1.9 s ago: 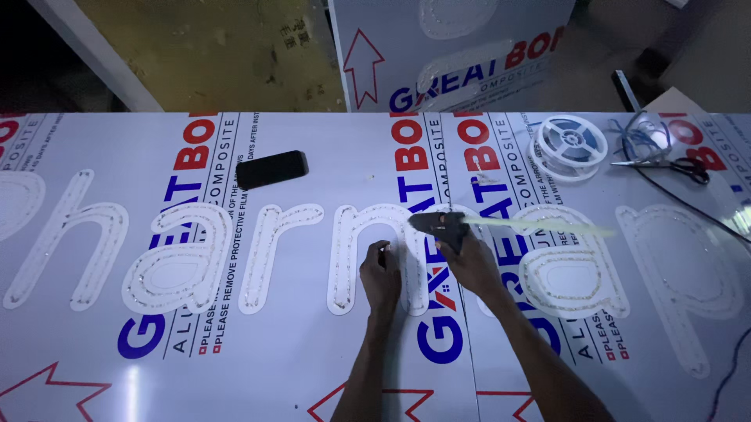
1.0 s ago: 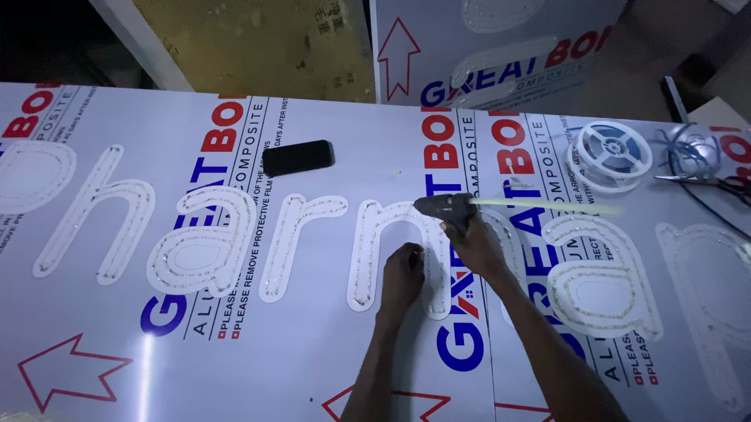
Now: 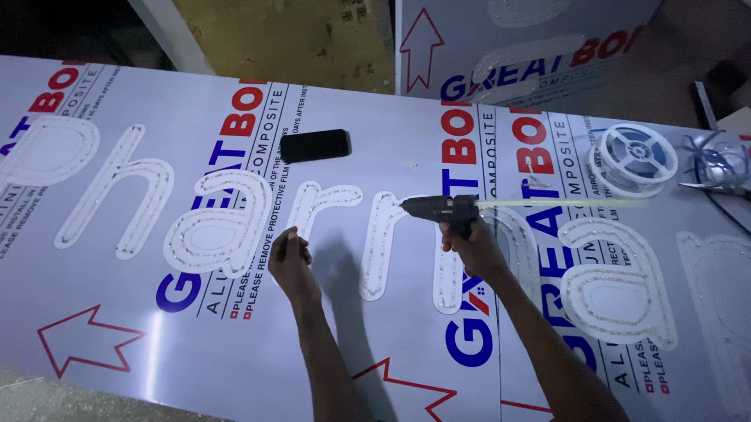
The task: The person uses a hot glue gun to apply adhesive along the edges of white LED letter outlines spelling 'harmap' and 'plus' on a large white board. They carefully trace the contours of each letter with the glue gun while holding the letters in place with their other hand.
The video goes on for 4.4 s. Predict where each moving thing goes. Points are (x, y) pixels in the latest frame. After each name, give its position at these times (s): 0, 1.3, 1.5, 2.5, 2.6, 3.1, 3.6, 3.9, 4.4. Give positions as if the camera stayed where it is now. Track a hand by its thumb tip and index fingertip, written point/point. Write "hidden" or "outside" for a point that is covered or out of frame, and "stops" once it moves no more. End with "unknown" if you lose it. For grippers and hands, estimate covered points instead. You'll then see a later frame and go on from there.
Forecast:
black hot glue gun: (446, 210) (511, 296) (509, 291) (507, 282) (510, 284) (514, 317) stops
left hand: (293, 235)/(295, 231) (354, 230)/(360, 225) (357, 232)/(364, 228) (358, 235)/(364, 230) (358, 234)/(365, 229) (363, 236)/(370, 231) (382, 241)/(384, 237) (431, 303)/(430, 292) (444, 308)/(439, 294)
right hand: (437, 228)/(442, 242) (503, 314)/(507, 305) (495, 308)/(504, 301) (495, 303)/(504, 301) (497, 309)/(508, 304) (503, 339)/(513, 331) (508, 337)/(513, 330) (505, 342)/(509, 334) (506, 342)/(513, 337)

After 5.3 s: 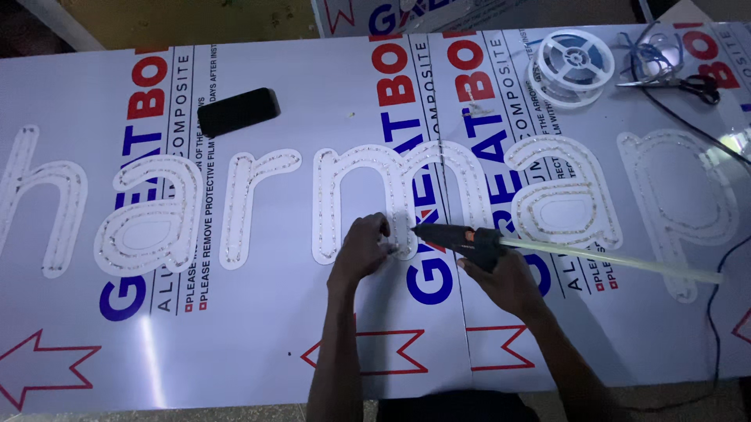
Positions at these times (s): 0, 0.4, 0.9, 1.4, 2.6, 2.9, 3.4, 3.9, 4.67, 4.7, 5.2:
black hot glue gun: (465, 240) (456, 215) (454, 209) (442, 208) (521, 157) (516, 161) (482, 161) (482, 160) (479, 159) (481, 159) (547, 194)
left hand: (398, 250)/(390, 238) (361, 212)/(366, 200) (342, 208)/(355, 197) (360, 206)/(374, 198) (363, 203)/(359, 193) (367, 211)/(363, 202) (344, 204)/(353, 198) (346, 202)/(353, 197) (346, 205)/(352, 197) (346, 204)/(352, 197) (323, 195)/(329, 193)
right hand: (459, 260)/(468, 261) (448, 237)/(463, 232) (442, 228)/(462, 236) (432, 228)/(449, 241) (501, 181)/(510, 178) (502, 188)/(509, 184) (465, 182)/(485, 175) (465, 176)/(483, 170) (469, 175)/(487, 167) (471, 176)/(489, 169) (530, 214)/(543, 216)

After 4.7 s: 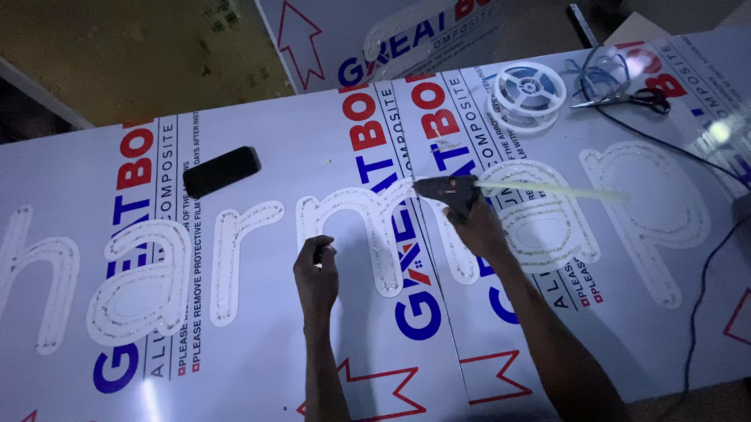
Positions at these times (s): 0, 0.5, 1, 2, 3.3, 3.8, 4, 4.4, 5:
black hot glue gun: (449, 191) (514, 219) (524, 247) (529, 297) (527, 293) (526, 297) (515, 290) (502, 284) (596, 271)
left hand: (326, 249)/(332, 241) (302, 244)/(308, 241) (325, 252)/(330, 258) (351, 242)/(351, 244) (374, 241)/(373, 243) (377, 243)/(378, 245) (385, 244)/(384, 245) (404, 257)/(399, 258) (436, 268)/(434, 273)
right hand: (442, 209)/(459, 199) (500, 239)/(514, 240) (512, 264)/(524, 262) (522, 323)/(535, 303) (511, 316)/(527, 299) (511, 321)/(530, 313) (506, 310)/(524, 309) (493, 304)/(504, 290) (580, 298)/(592, 292)

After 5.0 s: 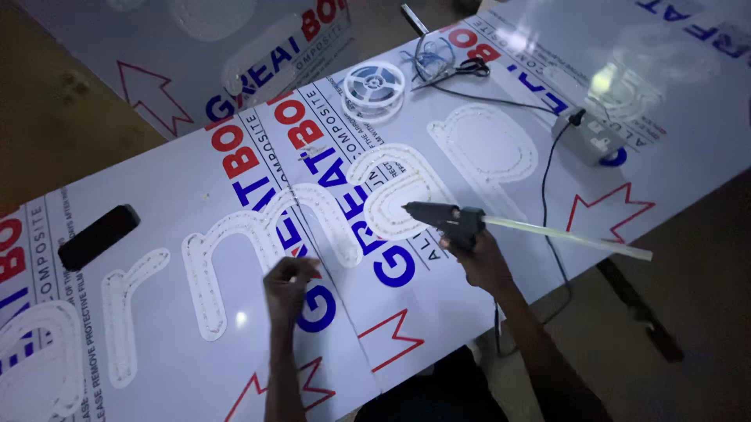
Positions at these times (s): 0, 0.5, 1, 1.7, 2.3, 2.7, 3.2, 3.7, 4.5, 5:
black hot glue gun: (449, 219) (563, 200) (572, 204) (447, 170) (440, 174) (439, 179) (443, 169) (507, 163) (536, 208) (544, 207)
left hand: (312, 261)/(312, 265) (506, 249)/(510, 255) (489, 249)/(497, 244) (377, 277)/(379, 266) (389, 273)/(385, 262) (395, 265)/(384, 253) (393, 266)/(383, 252) (390, 262)/(386, 253) (406, 256)/(410, 249) (410, 261)/(410, 252)
right hand: (443, 246)/(454, 238) (552, 222)/(561, 218) (567, 224)/(567, 224) (443, 187)/(453, 192) (438, 189)/(437, 177) (439, 194)/(444, 184) (445, 184)/(449, 172) (508, 177)/(502, 175) (529, 219)/(524, 224) (538, 218)/(532, 218)

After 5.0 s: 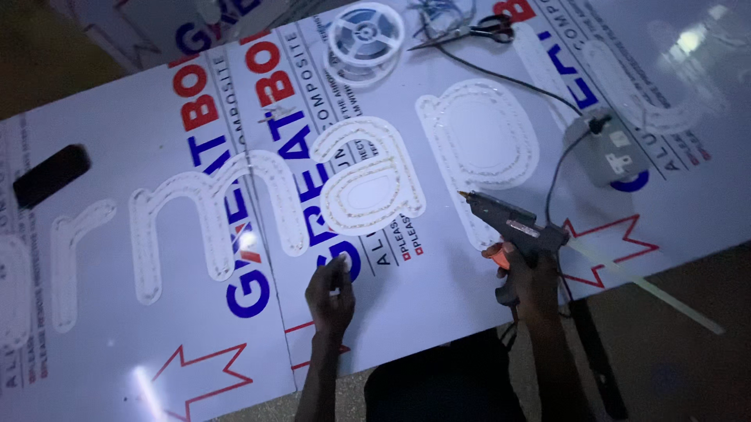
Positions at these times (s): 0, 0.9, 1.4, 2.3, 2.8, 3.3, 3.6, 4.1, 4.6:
black hot glue gun: (518, 229) (447, 226) (444, 227) (540, 228) (621, 261) (748, 288) outside outside (706, 362)
left hand: (345, 267)/(346, 259) (361, 267)/(365, 260) (363, 264)/(368, 255) (361, 265)/(363, 265) (349, 280)/(363, 253) (601, 281)/(585, 263) (617, 277)/(602, 251) (588, 325)/(563, 294) outside/(560, 389)
right hand: (506, 241)/(502, 238) (433, 246)/(451, 239) (432, 243)/(452, 225) (523, 242)/(513, 237) (602, 273)/(583, 271) (713, 317)/(737, 286) outside outside (719, 392)/(675, 370)

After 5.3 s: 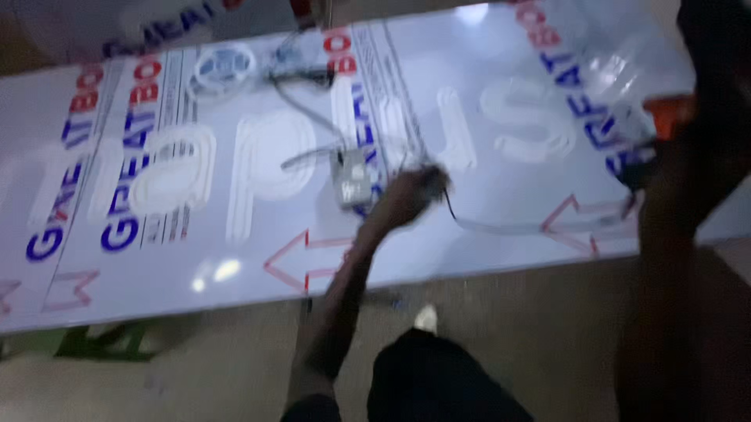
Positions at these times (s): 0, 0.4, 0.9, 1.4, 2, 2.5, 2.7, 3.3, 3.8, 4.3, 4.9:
black hot glue gun: (710, 70) (590, 108) (520, 118) (488, 124) (470, 148) (467, 152) (468, 155) (452, 154) (446, 129) (441, 128) (453, 105)
grey power socket box: (352, 178) (374, 180) (369, 179) (358, 182) stops
left hand: (432, 190)/(443, 185) (422, 170)/(413, 157) (392, 175)/(386, 147) (418, 181)/(416, 169) (414, 165)/(404, 142) (416, 162)/(407, 140) (390, 122)/(389, 103) (388, 127)/(390, 127) (384, 133)/(389, 129) (385, 130)/(388, 131) (381, 126)/(387, 110)
right hand: (674, 131)/(677, 125) (565, 129)/(565, 134) (509, 136)/(516, 138) (476, 137)/(481, 138) (457, 160)/(474, 165) (456, 165)/(471, 164) (458, 166)/(475, 170) (447, 169)/(451, 166) (435, 148)/(451, 142) (435, 139)/(447, 145) (445, 125)/(455, 109)

